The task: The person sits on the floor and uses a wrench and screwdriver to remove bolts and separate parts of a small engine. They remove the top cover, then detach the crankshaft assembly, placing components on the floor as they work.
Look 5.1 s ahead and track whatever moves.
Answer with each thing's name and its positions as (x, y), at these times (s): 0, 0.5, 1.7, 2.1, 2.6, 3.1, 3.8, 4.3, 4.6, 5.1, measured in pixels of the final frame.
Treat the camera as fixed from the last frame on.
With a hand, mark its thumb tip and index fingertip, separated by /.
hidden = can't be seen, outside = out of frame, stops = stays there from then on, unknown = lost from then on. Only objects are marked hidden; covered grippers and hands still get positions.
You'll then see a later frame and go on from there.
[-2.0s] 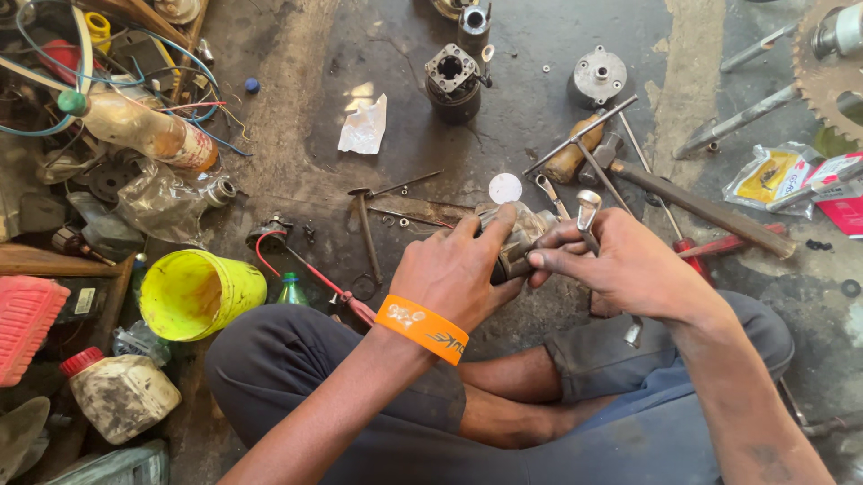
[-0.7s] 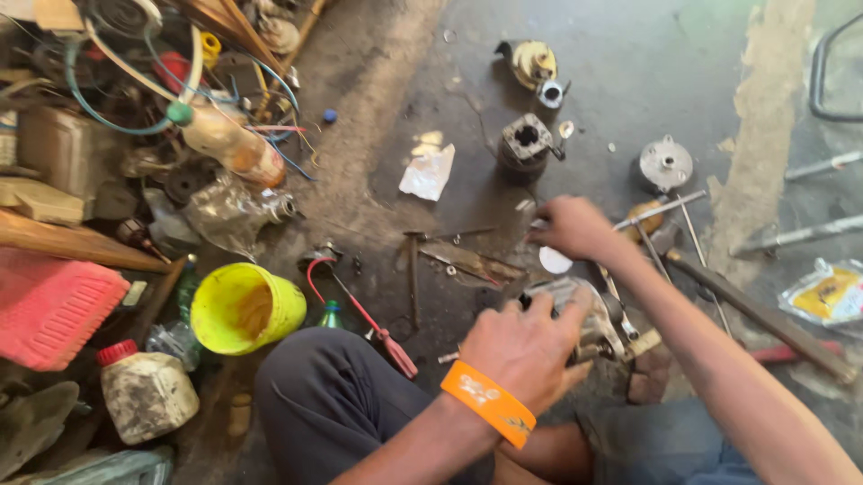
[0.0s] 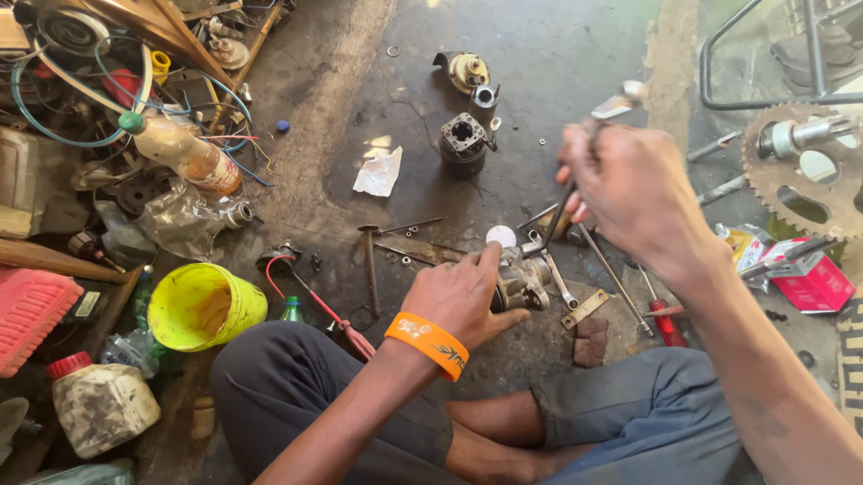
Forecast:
double-ended swivel socket wrench: (573, 182) (514, 170) (665, 325) (582, 263) (578, 252) (571, 267) (575, 257) (585, 249) (580, 254) (568, 255)
left hand: (528, 317)/(486, 256) (520, 312)/(483, 268) (516, 320)/(492, 265) (516, 320)/(488, 270) (518, 324)/(489, 269) (511, 326)/(485, 270) (509, 327)/(483, 274) (511, 327)/(481, 274) (511, 326)/(483, 276) (515, 325)/(488, 271)
right hand: (564, 130)/(561, 166) (496, 116)/(505, 153) (751, 340)/(692, 334) (511, 258)/(517, 274) (512, 264)/(512, 268) (511, 269)/(505, 262) (514, 263)/(507, 258) (517, 240)/(508, 243) (517, 240)/(505, 249) (505, 246)/(504, 250)

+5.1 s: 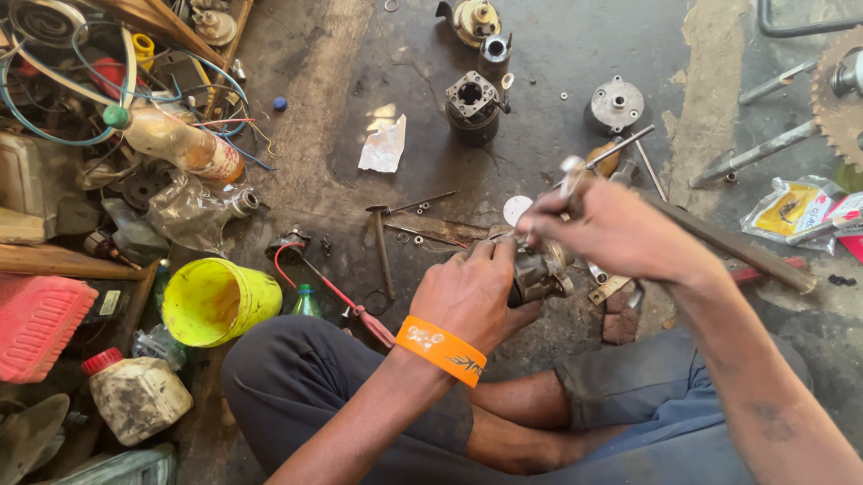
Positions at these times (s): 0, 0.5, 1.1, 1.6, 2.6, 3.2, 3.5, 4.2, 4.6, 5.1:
double-ended swivel socket wrench: (596, 229) (615, 227) (585, 251) (557, 273) hidden hidden hidden (649, 166) (700, 219) (631, 264)
armature shaft with pinion gear: hidden hidden (463, 305) hidden hidden (524, 261) (527, 264) (527, 264) (527, 264) (522, 274)
black cylindrical solenoid: (529, 288) (518, 291) (522, 287) (526, 283) hidden (710, 194) (548, 166) (472, 201) stops
small steel plunger: hidden hidden hidden hidden hidden (582, 271) (582, 271) (582, 271) (582, 271) (576, 296)
left hand: (538, 309)/(505, 250) (534, 316)/(501, 257) (554, 304)/(523, 258) (556, 313)/(486, 202) (740, 216)/(628, 239) (503, 233)/(490, 197) (545, 285)/(522, 210) (480, 259)/(477, 234) (456, 297)/(452, 251) (535, 330)/(511, 235)
right hand: (523, 223)/(523, 226) (553, 238)/(540, 220) (450, 201)/(441, 190) (560, 307)/(506, 232) (556, 276)/(578, 233) (717, 179)/(701, 157) (536, 172)/(553, 166) (601, 171)/(592, 182) (651, 206)/(640, 225) (586, 277)/(577, 254)

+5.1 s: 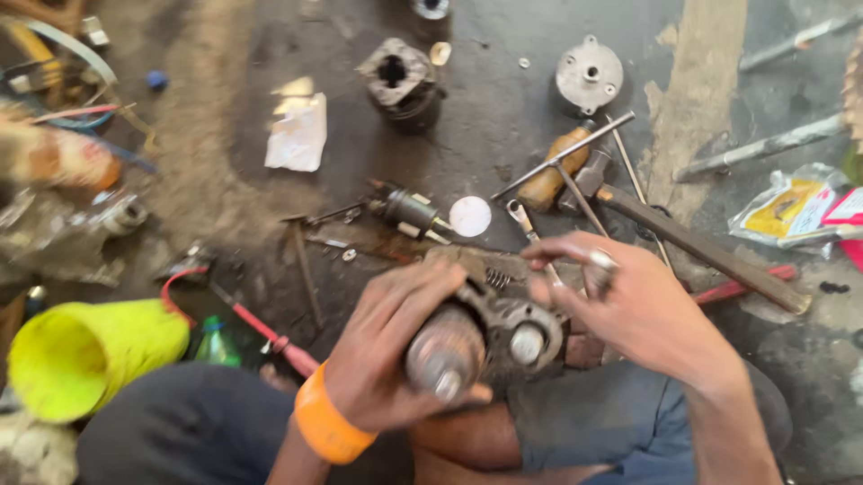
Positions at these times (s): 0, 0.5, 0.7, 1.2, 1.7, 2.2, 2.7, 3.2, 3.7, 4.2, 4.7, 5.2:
double-ended swivel socket wrench: (599, 276) (629, 354) (616, 344) (589, 301) (575, 327) (804, 429) (559, 292) (549, 341) stops
cast aluminium starter housing: (488, 327) (498, 333) (498, 336) (506, 319) (493, 352) (473, 419) (475, 344) (429, 465) (427, 446) (523, 309) (530, 274) (481, 319)
armature shaft with pinion gear: (445, 350) (448, 339) (445, 341) (429, 362) (407, 410) (392, 434) (270, 469) outside (318, 484) (485, 291) (487, 264) (443, 320)
small steel plunger: (527, 342) (496, 376) (487, 386) stops
left hand: (474, 394)/(442, 274) (511, 336)/(483, 265) (513, 331)/(486, 262) (505, 335)/(479, 265) (498, 344)/(463, 277) (512, 335)/(479, 271) (461, 326)/(443, 267) (513, 346)/(478, 274) (523, 344)/(492, 277) (502, 405)/(410, 272) (111, 389)/(59, 351) (360, 383)/(317, 331)
right hand: (545, 300)/(535, 268) (554, 342)/(574, 306) (572, 328)/(567, 319) (554, 278)/(536, 257) (548, 300)/(534, 272) outside/(757, 357) (515, 252)/(529, 231) (598, 385)/(585, 339) (640, 358)/(623, 321) (536, 260)/(530, 221) (544, 240)/(571, 206) (512, 258)/(518, 237)

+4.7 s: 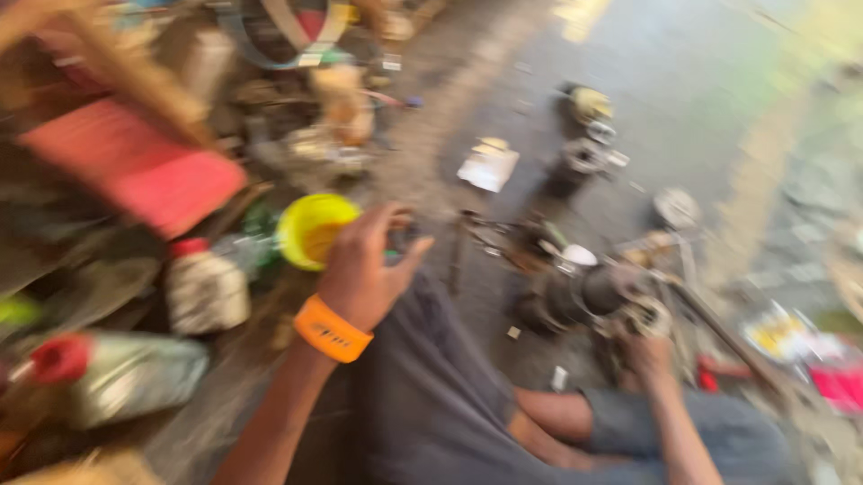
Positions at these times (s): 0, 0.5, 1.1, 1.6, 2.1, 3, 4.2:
long red-handled screwdriver: (699, 330) (699, 330) (699, 330) (706, 337) (779, 287) (797, 452) (745, 418)
wooden-handled hammer: (721, 330) (721, 330) (692, 331) (719, 324) (769, 276) (745, 257) (745, 257)
left hand: (427, 246)/(409, 214) (472, 347)/(458, 297) (514, 345)/(498, 288) (580, 337)/(561, 272) (616, 320)/(612, 266) (627, 322)/(622, 279) (627, 309)/(617, 277)
right hand: (612, 311)/(635, 296) (594, 310)/(599, 299) (683, 356)/(685, 360) (687, 354)/(693, 363) (757, 285)/(757, 279) outside/(830, 479) outside/(751, 447)

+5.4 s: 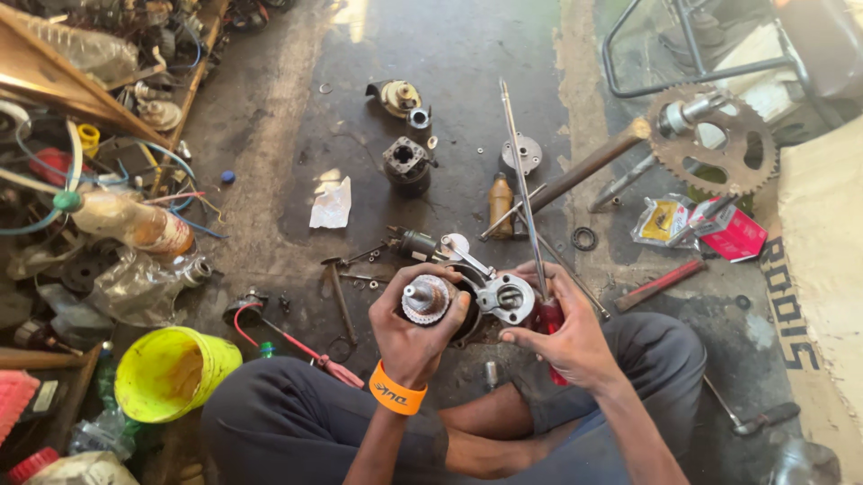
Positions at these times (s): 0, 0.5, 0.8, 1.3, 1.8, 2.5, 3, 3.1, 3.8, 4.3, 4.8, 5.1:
cast aluminium starter housing: (488, 296) (489, 320) (497, 302) (557, 276) (524, 267) (523, 281) stops
armature shaft with pinion gear: (429, 299) (426, 308) (367, 320) (363, 308) (352, 311) (384, 308) (408, 310) (419, 312) (427, 329) (459, 341) (585, 291) (544, 213)
long red-handled screwdriver: (531, 236) (506, 238) (563, 259) (663, 259) (611, 242) (608, 277) (579, 268) stops
left hand: (463, 296)/(448, 274) (440, 291)/(418, 268) (358, 305)/(337, 274) (308, 281)/(320, 274) (299, 285)/(311, 282) (343, 274)/(353, 272) (368, 272)/(376, 273) (377, 273)/(385, 274) (382, 279)/(411, 289) (406, 291)/(442, 300) (506, 352)/(493, 332) (191, 366)/(189, 330)
right hand: (502, 331)/(516, 269) (503, 348)/(513, 300) (516, 325)/(533, 285) (590, 296)/(620, 274) (553, 274)/(576, 260) (590, 300)/(599, 280) (474, 366)/(481, 316) (460, 363)/(467, 327) (473, 405)/(467, 342) (453, 386)/(477, 317) (649, 254)/(611, 266) (569, 152)/(560, 165)

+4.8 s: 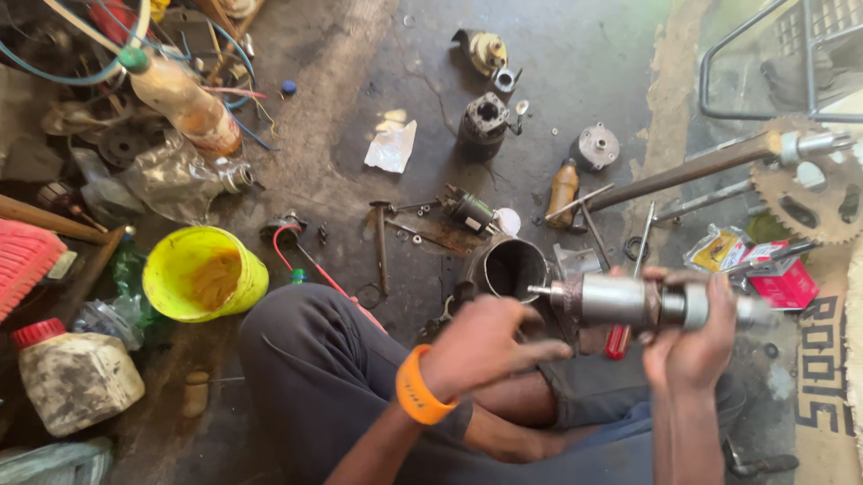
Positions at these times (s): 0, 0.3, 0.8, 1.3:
armature shaft with pinion gear: (641, 302) (612, 214) (585, 167) (534, 191)
left hand: (561, 341)/(544, 318) (303, 268)/(302, 228) (466, 323)/(465, 325) (459, 267)/(448, 255)
right hand: (725, 282)/(678, 284) (664, 157)/(649, 168) (600, 91)/(590, 112) (527, 146)/(537, 168)

